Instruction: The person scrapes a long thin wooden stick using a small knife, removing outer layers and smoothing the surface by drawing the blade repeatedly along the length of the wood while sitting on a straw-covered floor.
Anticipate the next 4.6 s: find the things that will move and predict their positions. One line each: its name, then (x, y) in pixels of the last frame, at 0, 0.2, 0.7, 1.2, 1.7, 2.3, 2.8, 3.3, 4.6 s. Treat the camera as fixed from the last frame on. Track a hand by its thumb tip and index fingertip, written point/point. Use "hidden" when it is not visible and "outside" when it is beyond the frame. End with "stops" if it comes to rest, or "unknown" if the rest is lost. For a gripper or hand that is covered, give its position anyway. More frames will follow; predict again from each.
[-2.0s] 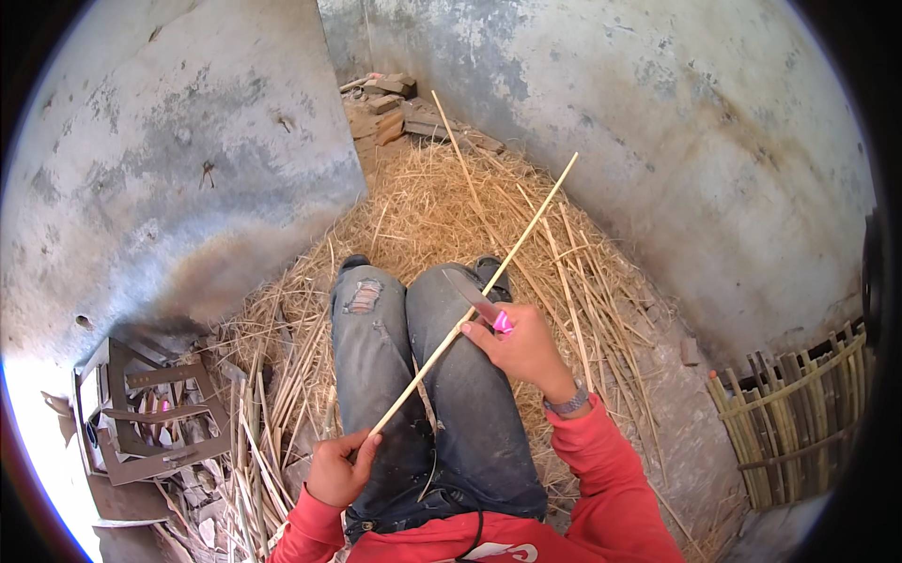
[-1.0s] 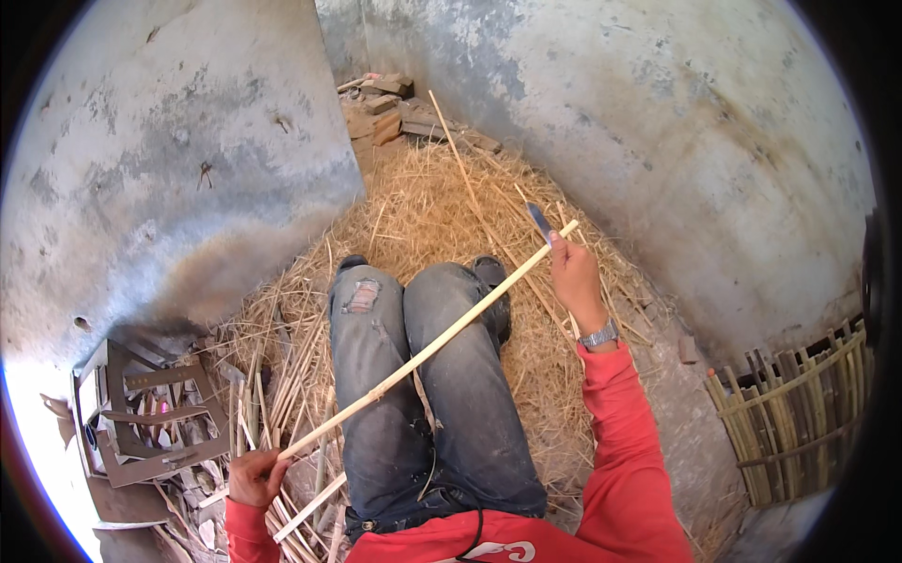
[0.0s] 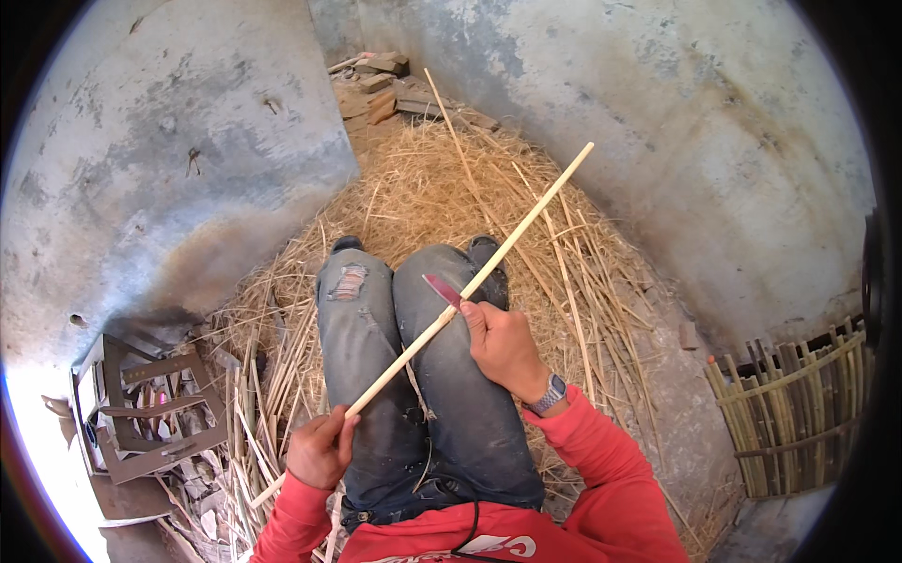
long thin bamboo stick: (447, 315) (452, 318) (372, 377) (427, 324) (444, 305) (398, 348) (434, 312) (450, 302) (433, 309)
small knife with pink handle: (454, 298) (462, 300) (546, 205) (476, 262) (455, 288) (524, 204) (468, 264) (464, 291) (473, 266)
left hand: (350, 422)/(344, 412) (355, 421)/(350, 417) (277, 457)/(275, 454) (332, 428)/(323, 430) (359, 412)/(350, 422) (307, 438)/(295, 435) (339, 414)/(330, 417) (354, 408)/(346, 404) (359, 406)/(353, 396)
right hand: (470, 304)/(477, 324) (475, 304)/(474, 323) (552, 204)/(552, 226) (491, 267)/(493, 289) (468, 295)/(476, 320) (531, 205)/(533, 231) (479, 271)/(483, 294) (475, 280)/(484, 324) (429, 281)/(445, 291)

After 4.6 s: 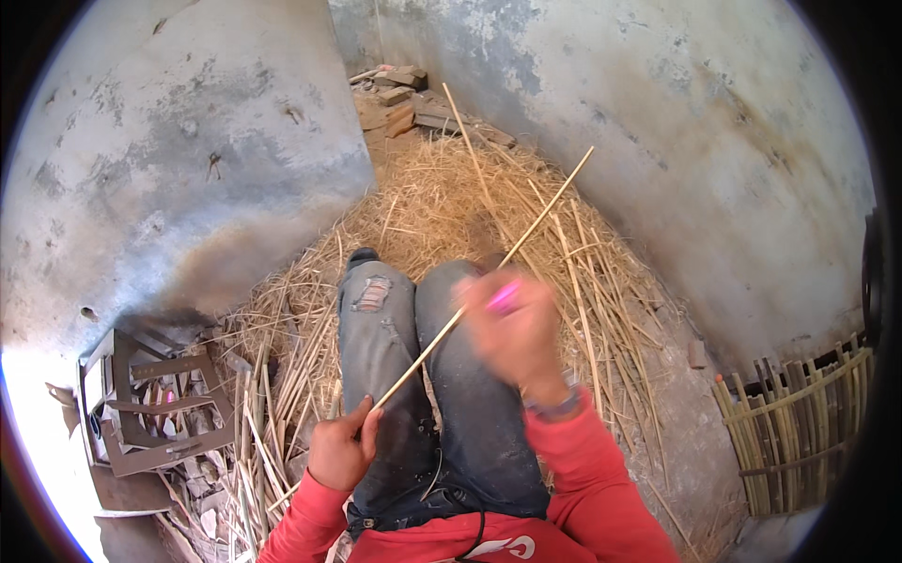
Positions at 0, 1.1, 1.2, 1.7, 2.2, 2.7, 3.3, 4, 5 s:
long thin bamboo stick: (454, 321) (459, 321) (465, 316) (438, 333) (402, 355) (446, 322) (404, 354) (449, 320) (399, 350)
small knife with pink handle: (498, 281) (474, 316) (490, 324) (558, 235) (568, 219) (463, 300) (589, 206) (462, 302) (533, 240)
left hand: (377, 412)/(371, 402) (374, 417)/(373, 434) (379, 420)/(380, 437) (342, 427)/(338, 431) (301, 427)/(293, 424) (346, 413)/(335, 423) (306, 427)/(294, 438) (351, 407)/(336, 422) (299, 422)/(280, 434)
right hand: (456, 294)/(470, 304) (486, 311)/(507, 347) (492, 311)/(516, 347) (564, 247)/(561, 220) (572, 229)/(570, 203) (477, 314)/(467, 279) (594, 213)/(593, 188) (485, 313)/(474, 282) (544, 252)/(540, 230)

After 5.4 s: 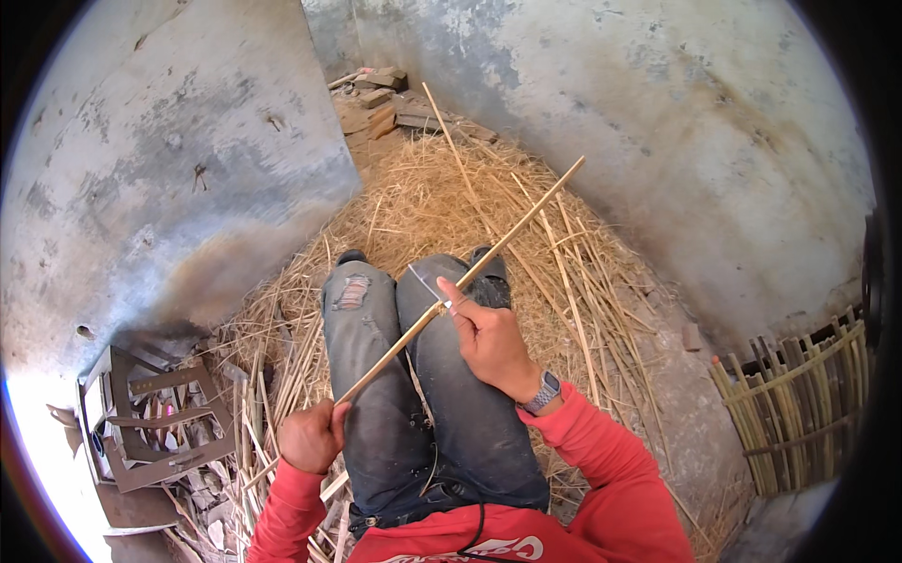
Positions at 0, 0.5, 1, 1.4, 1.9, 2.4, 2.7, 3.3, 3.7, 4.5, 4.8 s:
long thin bamboo stick: (433, 312) (394, 351) (394, 353) (432, 326) (385, 358) (411, 342) (431, 319) (398, 364) (428, 333) stops
small knife with pink handle: (441, 298) (551, 210) (498, 258) (442, 311) (557, 198) (440, 293) (435, 299) (495, 230) (432, 306) (425, 306) (424, 318)
left hand: (347, 407)/(329, 423) (299, 429)/(289, 420) (302, 431)/(293, 418) (342, 412)/(332, 402) (294, 429)/(286, 436) (328, 430)/(321, 441) (349, 422)/(350, 445) (310, 448)/(308, 476) (345, 433)/(337, 463) stops
right hand: (459, 313)/(446, 279) (558, 222)/(555, 194) (507, 271)/(502, 242) (463, 325)/(445, 297) (558, 207)/(559, 181) (460, 314)/(445, 280) (464, 312)/(446, 281) (506, 245)/(496, 219) (459, 317)/(437, 291) (460, 309)/(434, 281) (451, 335)/(425, 310)

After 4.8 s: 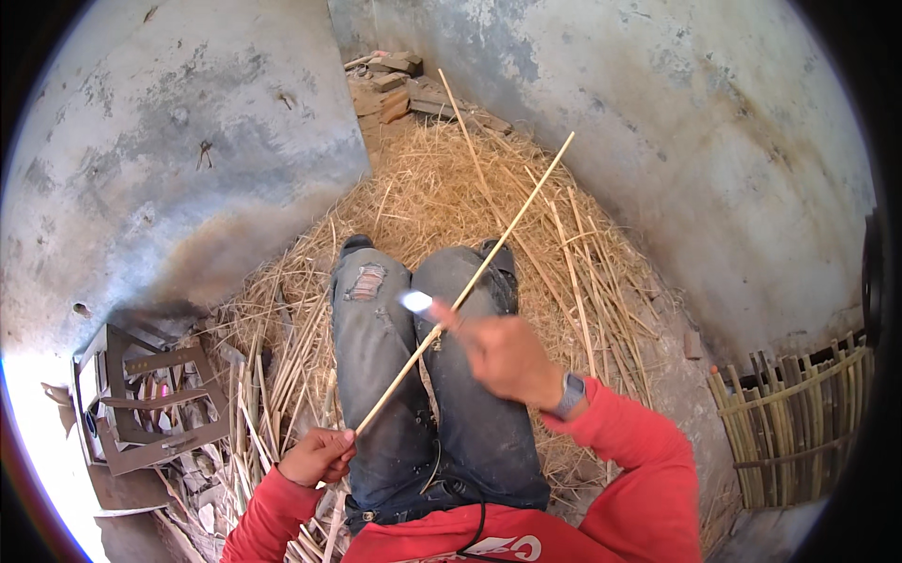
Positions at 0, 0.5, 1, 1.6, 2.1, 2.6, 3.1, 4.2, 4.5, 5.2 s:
long thin bamboo stick: (435, 332) (445, 320) (447, 320) (455, 318) (457, 325) (421, 341) (449, 317) (412, 268) (424, 275) (361, 190)
small knife with pink handle: (437, 312) (483, 271) (490, 260) (459, 300) (512, 243) (546, 213) (440, 338) (453, 335) (530, 255) (462, 272)
left hand: (351, 431)/(341, 461) (358, 426)/(350, 458) (362, 426)/(354, 456) (376, 422)/(373, 449) (370, 426)/(364, 444) (323, 421)/(312, 426) (357, 411)/(347, 420) (357, 397)/(365, 418) (361, 403)/(369, 427) (332, 371)/(348, 390)
right hand: (464, 332)/(439, 305) (493, 298)/(475, 275) (497, 291)/(482, 261) (484, 307)/(474, 278) (523, 263)/(513, 234) (550, 225)/(550, 195) (469, 345)/(455, 304) (447, 344)/(469, 350) (496, 273)/(506, 262) (436, 294)/(446, 290)

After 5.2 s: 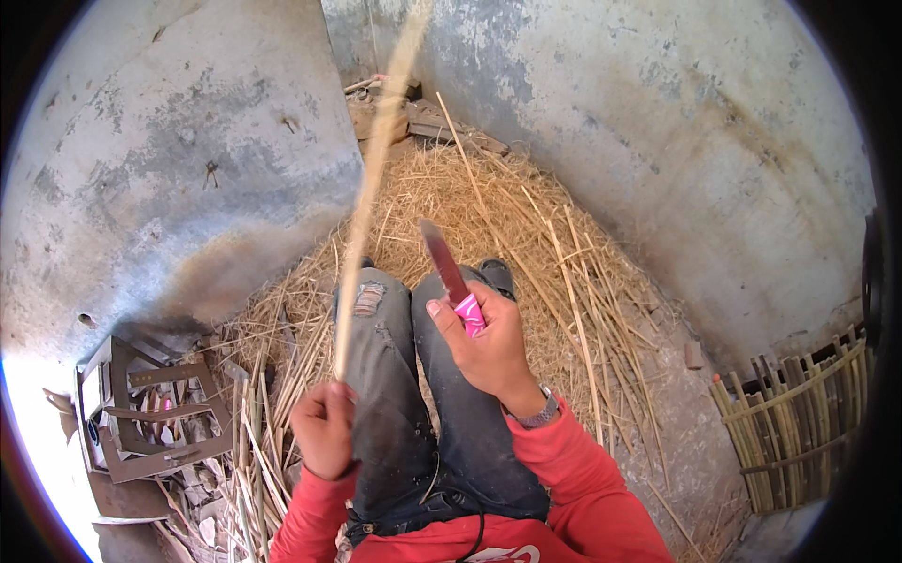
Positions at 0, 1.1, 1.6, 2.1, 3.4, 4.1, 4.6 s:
long thin bamboo stick: (364, 211) (420, 182) (402, 162) (411, 152) (425, 163) (436, 164) (434, 165)
small knife with pink handle: (457, 287) (439, 234) (485, 252) (451, 229) (494, 186) (460, 231) (472, 219)
left hand: (335, 380)/(350, 399) (373, 77)/(378, 73) (358, 88)/(383, 110) (383, 76)/(404, 108) (402, 86)/(416, 123) (417, 86)/(428, 124) (419, 90)/(429, 131)
right hand: (432, 307)/(442, 304) (427, 236)/(429, 232) (471, 262)/(472, 261) (451, 244)/(462, 220) (476, 211)/(485, 173) (466, 240)/(460, 208) (480, 219)/(472, 259)

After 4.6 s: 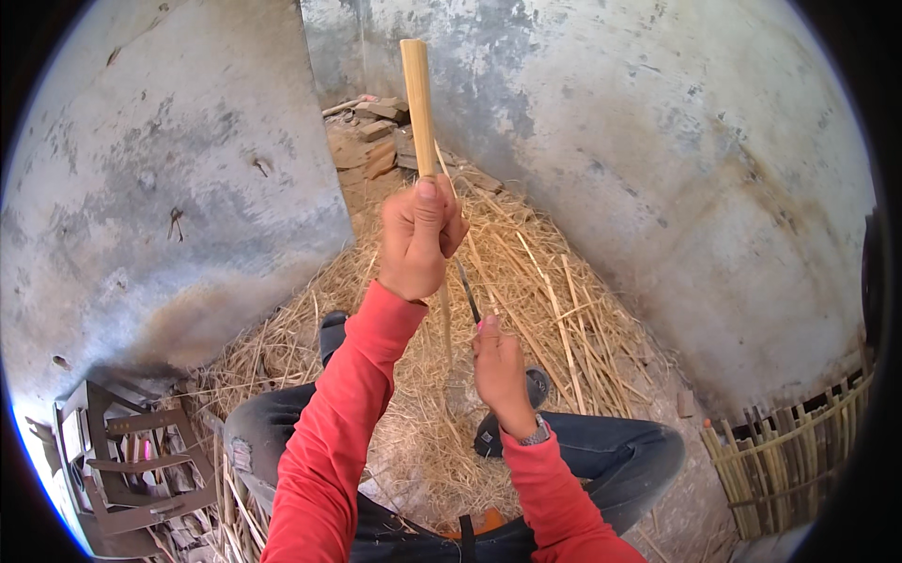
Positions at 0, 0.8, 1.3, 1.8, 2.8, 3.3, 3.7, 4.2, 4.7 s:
long thin bamboo stick: (443, 289) (443, 289) (443, 298) (433, 281) (411, 297) (430, 297) (390, 290) (421, 301) (401, 289)
small knife with pink handle: (475, 311) (483, 321) (467, 338) (453, 353) (432, 359) (436, 341) (430, 327) (448, 371) (429, 346)
left hand: (424, 176)/(434, 229) (414, 181)/(424, 229) (410, 188)/(426, 237) (407, 173)/(421, 229) (378, 177)/(400, 211) (392, 168)/(419, 214) (312, 181)/(345, 223) (359, 192)/(391, 241) (338, 182)/(372, 226)
right hand: (486, 314)/(474, 355) (491, 327)/(491, 356) (454, 349)/(457, 353) (459, 347)/(451, 376) (430, 365)/(430, 382) (437, 354)/(435, 364) (444, 331)/(433, 366) (451, 373)/(448, 391) (432, 362)/(428, 369)

